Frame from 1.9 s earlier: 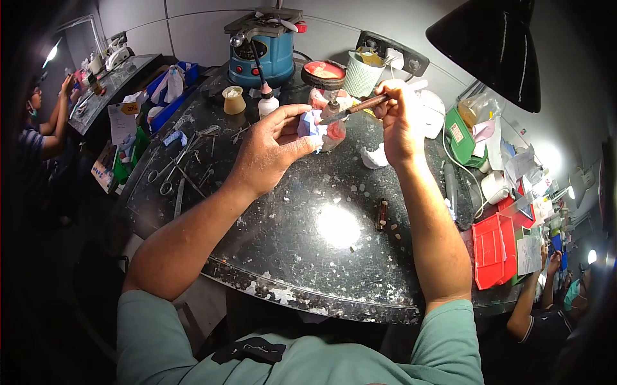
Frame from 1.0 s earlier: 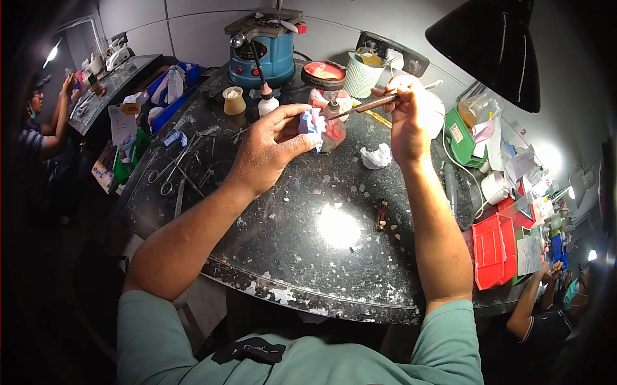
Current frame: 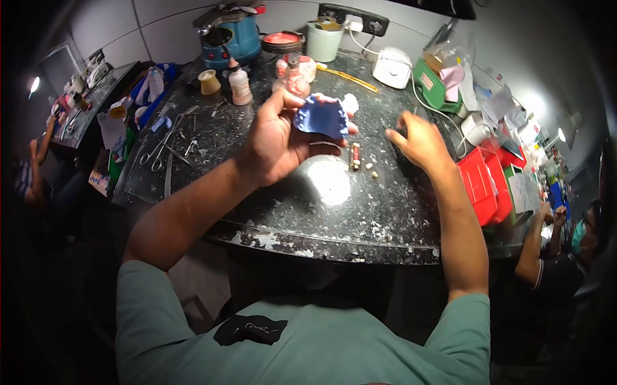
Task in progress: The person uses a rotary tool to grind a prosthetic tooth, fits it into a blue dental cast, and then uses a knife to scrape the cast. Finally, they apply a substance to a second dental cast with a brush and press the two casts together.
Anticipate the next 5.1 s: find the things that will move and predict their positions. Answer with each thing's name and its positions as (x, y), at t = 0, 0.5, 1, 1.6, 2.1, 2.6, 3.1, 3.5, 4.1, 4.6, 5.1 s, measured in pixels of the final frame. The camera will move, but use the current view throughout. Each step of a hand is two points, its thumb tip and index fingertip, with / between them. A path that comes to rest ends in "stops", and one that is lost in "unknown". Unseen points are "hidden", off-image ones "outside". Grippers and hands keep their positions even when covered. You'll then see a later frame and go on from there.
blue upper dental cast with prosthetic tooth: (321, 117) (348, 160) (347, 168) (347, 171) (347, 171) (303, 99) (314, 96) (315, 105) (337, 104) (339, 106) (350, 122)
wooden-handled wax knife: (383, 119) (391, 157) stops
blue lower dental cast: (414, 143) (414, 143) (414, 143) (414, 143) (414, 143) (414, 143) (414, 143) (441, 149) (346, 339) (363, 241) (364, 129)
left hand: (297, 93)/(343, 103) (331, 126)/(364, 152) (332, 136)/(358, 158) (343, 148)/(359, 160) (340, 143)/(358, 163) (275, 86)/(318, 77) (288, 82)/(322, 84) (293, 94)/(328, 88) (318, 106)/(340, 96) (321, 105)/(344, 94) (347, 137)/(351, 98)
right hand: (392, 126)/(403, 125) (358, 162)/(366, 139) (359, 166)/(364, 148) (359, 165)/(360, 152) (361, 164)/(361, 151) (415, 116)/(413, 112) (434, 148)/(436, 138) (458, 152)/(447, 146) (339, 331)/(327, 323) (390, 278)/(354, 206) (357, 157)/(388, 107)

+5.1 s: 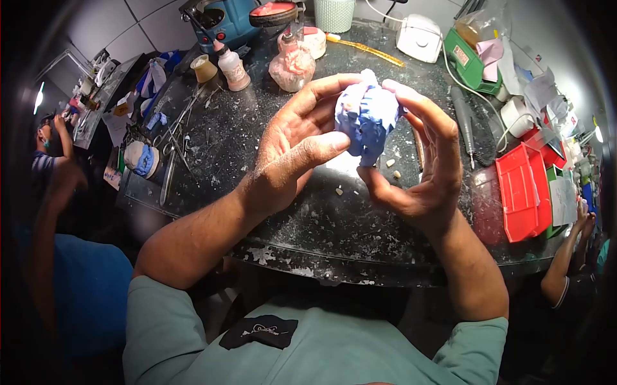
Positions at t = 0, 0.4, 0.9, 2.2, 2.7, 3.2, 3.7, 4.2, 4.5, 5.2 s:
blue upper dental cast with prosthetic tooth: (353, 114) (353, 113) (346, 114) (346, 117) (341, 127) (353, 138) (350, 141) (350, 143) (351, 143) (351, 127)
blue lower dental cast: (377, 122) (372, 120) (362, 127) (357, 132) (354, 129) (369, 150) (365, 152) (366, 154) (366, 155) (352, 147)
left hand: (345, 140)/(356, 77) (346, 138)/(357, 75) (312, 97)/(351, 81) (319, 106)/(349, 90) (361, 148)/(364, 97) (365, 167)/(368, 120) (366, 168)/(370, 123) (368, 171)/(372, 126) (369, 171)/(373, 125) (352, 166)/(367, 106)
right hand: (368, 161)/(411, 90) (371, 162)/(401, 90) (370, 158)/(379, 105) (368, 162)/(370, 109) (358, 161)/(363, 108) (392, 144)/(386, 124) (393, 147)/(379, 126) (392, 152)/(383, 129) (391, 152)/(384, 130) (385, 150)/(388, 122)

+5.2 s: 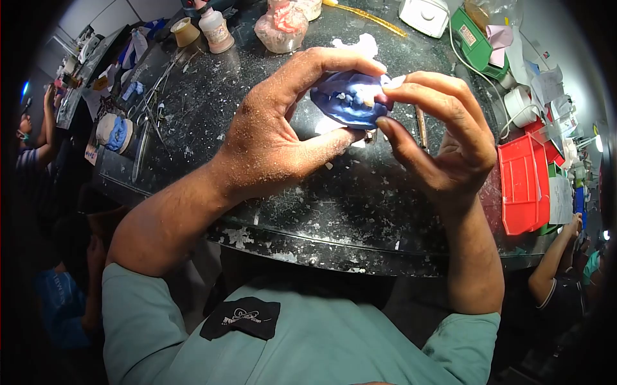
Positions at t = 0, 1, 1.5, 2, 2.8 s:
left hand: (347, 136)/(370, 65) (346, 139)/(370, 74) (346, 138)/(370, 77) (341, 138)/(368, 78) (359, 150)/(370, 75)
right hand: (388, 120)/(397, 85) (389, 117)/(395, 97) (386, 117)/(392, 98) (386, 113)/(392, 100) (395, 129)/(377, 91)

